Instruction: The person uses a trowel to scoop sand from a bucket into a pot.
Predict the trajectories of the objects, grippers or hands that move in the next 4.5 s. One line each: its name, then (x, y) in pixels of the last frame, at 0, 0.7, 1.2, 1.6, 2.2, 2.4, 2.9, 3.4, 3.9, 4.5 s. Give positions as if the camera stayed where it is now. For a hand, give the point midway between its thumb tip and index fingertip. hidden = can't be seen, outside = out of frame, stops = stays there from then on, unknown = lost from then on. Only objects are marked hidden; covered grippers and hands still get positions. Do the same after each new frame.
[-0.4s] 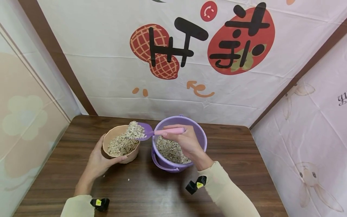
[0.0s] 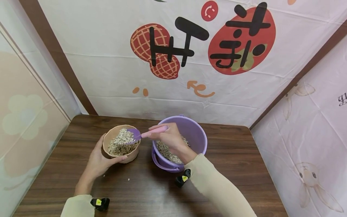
purple trowel with pink handle: (142, 136) (140, 133) (144, 137) (149, 132) (168, 128) (176, 127) (195, 133) (201, 139) stops
right hand: (141, 133) (136, 132) (138, 135) (145, 132) (168, 128) (176, 128) (195, 133) (202, 139) stops

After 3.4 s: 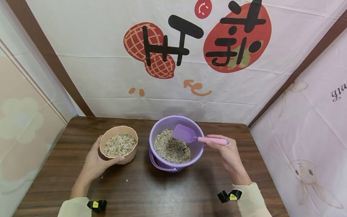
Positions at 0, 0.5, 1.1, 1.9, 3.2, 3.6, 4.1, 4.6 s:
purple trowel with pink handle: (198, 139) (199, 140) (198, 140) (197, 140) (182, 140) (183, 141) (183, 143) hidden
left hand: (105, 145) (104, 143) (140, 141) (153, 142) unknown
right hand: (199, 138) (200, 139) (200, 140) (198, 140) (179, 139) (183, 141) (184, 141) unknown

